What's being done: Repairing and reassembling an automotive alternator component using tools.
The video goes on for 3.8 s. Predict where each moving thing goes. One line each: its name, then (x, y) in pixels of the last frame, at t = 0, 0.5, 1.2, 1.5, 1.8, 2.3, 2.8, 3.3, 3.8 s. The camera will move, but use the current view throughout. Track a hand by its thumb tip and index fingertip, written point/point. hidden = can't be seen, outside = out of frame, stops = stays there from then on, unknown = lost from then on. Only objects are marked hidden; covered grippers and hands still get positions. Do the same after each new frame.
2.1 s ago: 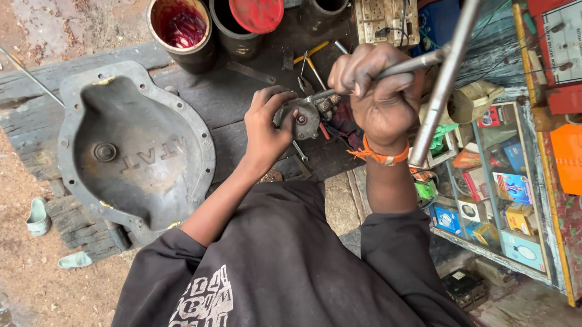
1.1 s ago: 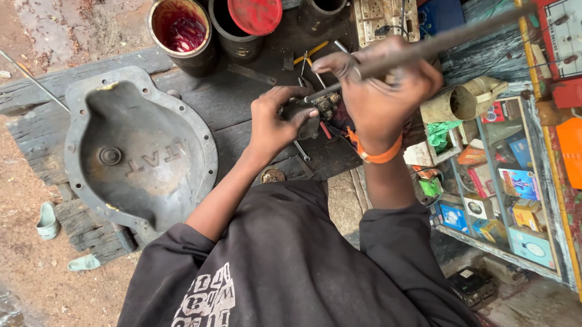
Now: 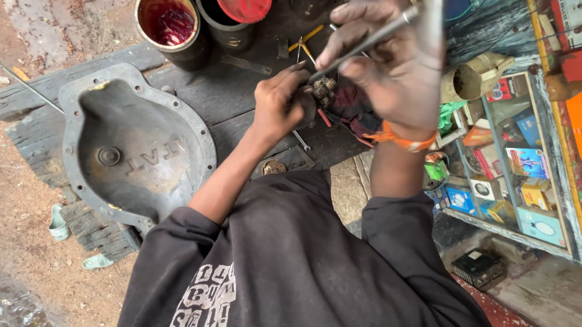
dark steel T-handle socket wrench: (373, 39) (364, 41) (357, 34) (344, 56) (341, 52) (326, 71) (316, 82) (398, 81) (284, 73)
grey metal starter motor: (302, 106) (306, 105) (310, 112) (304, 110) (299, 108) (301, 116) (299, 123) hidden hidden
left hand: (301, 89)/(307, 74) (319, 86)/(306, 75) (307, 95)/(306, 36) (421, 74)/outside outside (458, 51)/(466, 20) (374, 32)/(370, 43) (461, 69)/(439, 41) (264, 60)/(326, 55)
right hand: (347, 68)/(357, 17) (344, 33)/(351, 36) (330, 63)/(333, 49) (332, 59)/(326, 53) (317, 68)/(319, 64) (321, 81)/(332, 63) (314, 89)/(325, 70) (294, 95)/(302, 73) (293, 91)/(299, 72)

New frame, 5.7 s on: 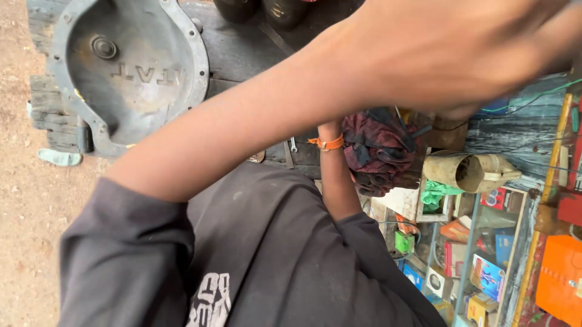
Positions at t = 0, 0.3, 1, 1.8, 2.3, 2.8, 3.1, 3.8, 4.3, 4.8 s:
long chrome T-handle socket wrench: hidden hidden hidden hidden hidden (130, 156) (155, 174) (333, 156) (422, 121) (384, 132)
grey metal starter motor: hidden (295, 100) (293, 108) (289, 103) (283, 98) (284, 111) (283, 108) (281, 98) (301, 98) (299, 102)
right hand: (320, 88)/(331, 70) (321, 74)/(336, 57) (318, 84)/(334, 74) (319, 86)/(335, 68) (299, 85)/(298, 74) (296, 100)/(296, 93) (306, 93)/(305, 93) (358, 154)/(360, 139) (373, 109)/(378, 112) (326, 123)/(336, 115)

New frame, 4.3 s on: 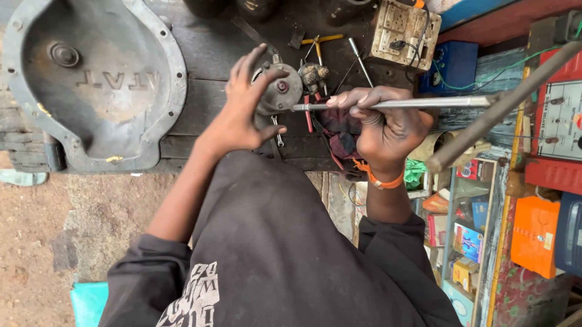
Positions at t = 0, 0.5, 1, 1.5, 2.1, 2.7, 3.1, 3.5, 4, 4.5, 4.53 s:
long chrome T-handle socket wrench: (409, 104) (374, 118) (347, 127) (367, 124) (375, 117) (389, 109) (372, 78) (374, 36) (370, 18) (362, 14) (361, 14)
grey metal starter motor: (281, 88) (279, 93) (280, 92) (289, 99) (287, 102) (285, 96) (284, 100) (284, 99) (286, 96) stops
left hand: (281, 134)/(284, 72) (308, 125)/(284, 67) (303, 120)/(281, 81) (293, 122)/(289, 67) (294, 125)/(284, 76) (300, 118)/(279, 59) (300, 125)/(278, 68) (301, 113)/(285, 68) (295, 94)/(290, 77) (293, 86)/(290, 70) (293, 86)/(290, 70)
right hand: (359, 95)/(365, 98) (313, 113)/(324, 104) (443, 147)/(403, 152) (434, 168)/(444, 169) (396, 146)/(449, 148) (411, 123)/(432, 123) (440, 92)/(449, 79) (397, 56)/(411, 15) (409, 12)/outside (403, 13)/outside (394, 22)/outside

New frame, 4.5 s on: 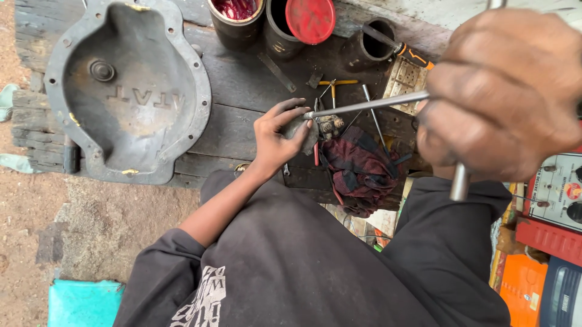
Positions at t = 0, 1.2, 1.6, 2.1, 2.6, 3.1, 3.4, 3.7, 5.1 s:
long chrome T-handle socket wrench: (391, 101) (400, 86) (400, 57) (379, 99) (391, 86) (387, 67) (395, 83) (419, 112) (364, 157)
grey metal starter motor: (302, 130) (314, 132) (311, 128) (307, 127) (304, 126) (300, 125) (300, 125) (298, 130) (321, 135)
left hand: (307, 123)/(306, 108) (325, 161)/(320, 106) (330, 141)/(321, 103) (318, 120)/(314, 105) (325, 131)/(313, 102) (316, 117)/(310, 101) (313, 114)/(309, 104) (318, 116)/(312, 108) (321, 127)/(314, 122)
right hand: (419, 113)/(430, 91) (436, 65)/outside outside (469, 63)/(409, 61) (478, 44)/(467, 40) (480, 54)/(453, 49) (500, 52)/(469, 24) (530, 20)/outside (359, 146)/(362, 146)

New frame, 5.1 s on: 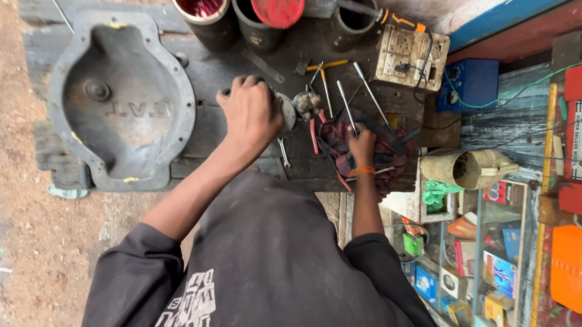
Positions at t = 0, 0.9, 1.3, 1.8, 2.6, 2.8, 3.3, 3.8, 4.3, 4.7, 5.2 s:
long chrome T-handle socket wrench: (356, 136) (375, 140) (419, 150) (346, 120) (289, 116) (259, 132) (282, 121) (279, 123) (278, 131) (315, 101) (380, 137)
grey metal starter motor: (280, 113) (265, 113) (265, 113) (261, 116) (245, 116) (256, 113) (256, 118) (261, 113) (260, 117) (264, 118) (268, 120)
left hand: (277, 104)/(269, 100) (261, 108)/(264, 96) (270, 142)/(240, 103) (261, 139)/(254, 129) (264, 142)/(252, 124) (263, 139)/(252, 117) (268, 145)/(258, 128) (267, 145)/(259, 124) (268, 145)/(261, 121) (267, 147)/(256, 121) (273, 143)/(267, 135)
right hand: (349, 125)/(352, 124) (369, 138)/(373, 131) (381, 136)/(376, 132) (296, 139)/(307, 133) (260, 132)/(271, 126) (244, 151)/(256, 131) (260, 140)/(270, 131) (246, 154)/(250, 126) (274, 153)/(280, 141) (269, 139)/(280, 139) (366, 138)/(373, 134)

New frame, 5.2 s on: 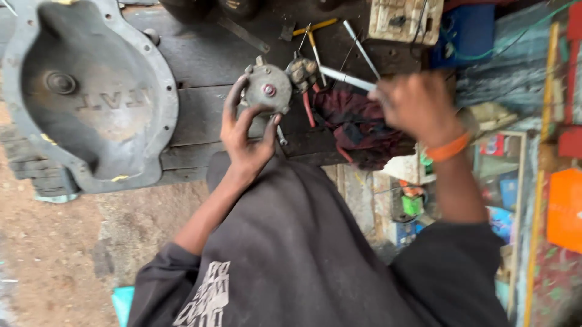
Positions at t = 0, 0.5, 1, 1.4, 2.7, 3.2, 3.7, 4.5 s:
long chrome T-handle socket wrench: (391, 93) (390, 124) (372, 149) (376, 129) hidden hidden hidden hidden
grey metal starter motor: (269, 90) (289, 86) (289, 86) (289, 86) (289, 86) (289, 86) (289, 86) (287, 92)
small thin screwdriver: (305, 36) (305, 36) (305, 36) (305, 36) hidden (313, 50) (365, 36) (264, 64)
left hand: (278, 115)/(271, 107) (302, 145)/(299, 139) (307, 132)/(307, 134) (270, 139)/(274, 147) (264, 185)/(264, 177) (263, 169)/(257, 164) (260, 136)/(252, 135) (258, 74)/(270, 81)
right hand: (376, 96)/(382, 91) (370, 120)/(371, 112) (356, 152)/(356, 141) (368, 126)/(364, 122) (345, 83)/(343, 85) (307, 53)/(318, 51) (379, 73)/(390, 52) (309, 120)/(319, 103)

